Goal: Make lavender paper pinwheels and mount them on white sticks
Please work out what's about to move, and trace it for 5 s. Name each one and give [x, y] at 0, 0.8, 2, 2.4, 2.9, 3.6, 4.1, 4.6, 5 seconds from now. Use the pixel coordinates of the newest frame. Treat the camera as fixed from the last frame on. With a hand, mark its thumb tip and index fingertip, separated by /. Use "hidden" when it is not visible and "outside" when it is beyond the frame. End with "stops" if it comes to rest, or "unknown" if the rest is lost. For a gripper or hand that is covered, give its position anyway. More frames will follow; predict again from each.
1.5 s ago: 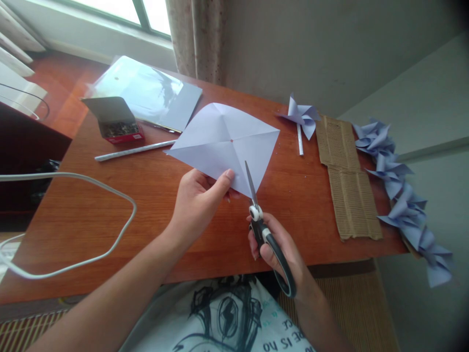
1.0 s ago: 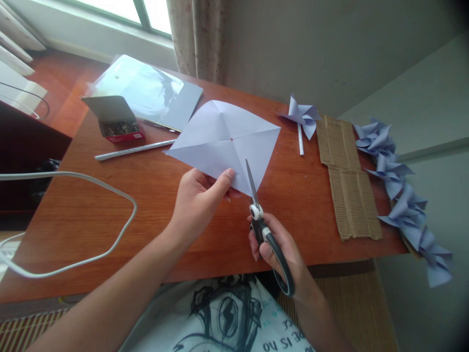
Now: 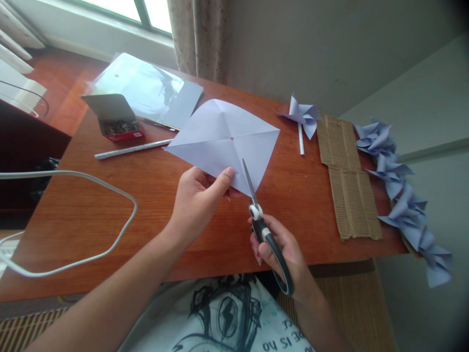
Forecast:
lavender paper square: [229, 142] [229, 142] [227, 144] [227, 146] [227, 146] [232, 151] [240, 156] stops
left hand: [236, 172]/[233, 181] [236, 171]/[233, 182] [234, 172]/[231, 181] [233, 172]/[229, 182] [234, 172]/[230, 182] [239, 176]/[236, 188] [245, 183]/[242, 197] stops
right hand: [257, 243]/[248, 220] [258, 242]/[249, 221] [258, 244]/[248, 223] [258, 242]/[249, 226] [258, 244]/[249, 227] [256, 238]/[246, 220] [259, 234]/[249, 216] stops

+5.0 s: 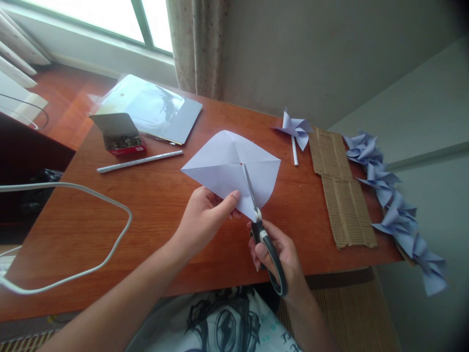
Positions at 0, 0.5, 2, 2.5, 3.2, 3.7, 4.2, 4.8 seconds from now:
lavender paper square: [237, 167] [238, 167] [224, 169] [254, 201] [260, 178] [225, 161] [222, 158] [225, 166]
black and white scissors: [259, 221] [258, 221] [255, 232] [304, 194] [316, 189] [289, 203] [261, 234] [258, 232]
left hand: [242, 194]/[240, 209] [241, 194]/[239, 207] [230, 187]/[228, 199] [234, 204]/[235, 205] [260, 224]/[265, 209] [232, 182]/[229, 192] [231, 184]/[229, 193] [238, 188]/[234, 200]
right hand: [255, 242]/[246, 227] [254, 243]/[246, 228] [258, 264]/[246, 233] [310, 208]/[291, 208] [287, 197]/[296, 191] [282, 220]/[276, 209] [264, 261]/[252, 237] [262, 260]/[247, 235]

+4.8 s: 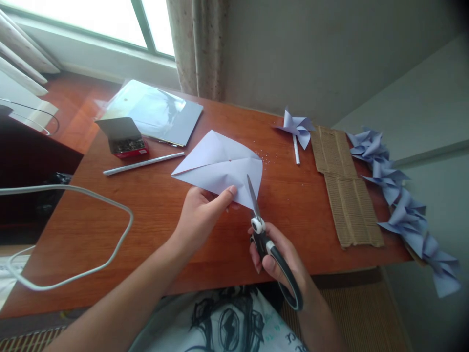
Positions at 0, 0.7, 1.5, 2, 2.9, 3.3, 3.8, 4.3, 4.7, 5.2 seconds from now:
lavender paper square: [225, 166] [223, 165] [223, 163] [223, 162] [222, 161] [222, 159] [223, 161] [226, 165] [234, 167] [235, 167]
left hand: [238, 188]/[235, 199] [239, 188]/[235, 199] [238, 188]/[234, 200] [237, 188]/[233, 199] [236, 188]/[234, 200] [236, 188]/[234, 199] [235, 187]/[232, 199] [239, 191]/[234, 198] [244, 195]/[240, 204] [244, 196]/[241, 203]
right hand: [263, 258]/[249, 234] [262, 257]/[249, 234] [259, 254]/[249, 235] [258, 255]/[250, 235] [255, 255]/[250, 236] [253, 253]/[250, 236] [252, 252]/[251, 236] [258, 253]/[249, 236] [254, 247]/[248, 230] [253, 245]/[248, 229]

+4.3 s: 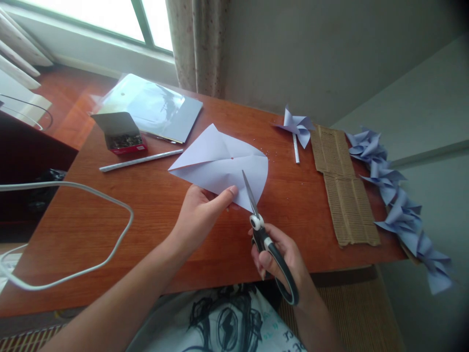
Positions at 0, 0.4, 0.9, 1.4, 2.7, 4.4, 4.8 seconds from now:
lavender paper square: [226, 163] [234, 165] [235, 165] [235, 164] [235, 162] [259, 189] [253, 181]
black and white scissors: [259, 228] [259, 221] [259, 221] [259, 221] [259, 222] [314, 188] [303, 194]
left hand: [239, 189]/[234, 197] [244, 194]/[240, 203] [245, 195]/[241, 202] [245, 195]/[240, 203] [244, 195]/[238, 208] [227, 175]/[243, 190] [258, 206]/[258, 196]
right hand: [258, 252]/[249, 235] [254, 246]/[248, 229] [253, 244]/[247, 228] [254, 243]/[248, 229] [251, 242]/[248, 231] [289, 205]/[294, 192] [275, 206]/[287, 194]

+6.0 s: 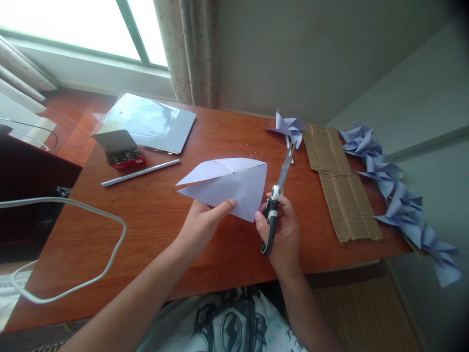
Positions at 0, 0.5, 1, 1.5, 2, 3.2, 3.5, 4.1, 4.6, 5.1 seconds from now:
lavender paper square: [231, 183] [231, 177] [232, 178] [231, 183] [219, 177] [220, 178] [221, 179] [224, 178] stops
black and white scissors: [276, 198] [266, 200] [267, 205] [275, 201] [278, 240] [256, 238] stops
left hand: [238, 197]/[235, 187] [231, 192]/[226, 176] [233, 194]/[231, 177] [233, 192]/[232, 181] [221, 182]/[217, 173] [224, 187]/[223, 185] [225, 187]/[223, 184] [229, 187]/[227, 190] [230, 188]/[226, 199] [229, 188]/[226, 198]
right hand: [255, 214]/[266, 197] [250, 217]/[260, 199] [245, 227]/[260, 200] [266, 227]/[262, 207] [283, 266]/[268, 242] [258, 262]/[249, 241] stops

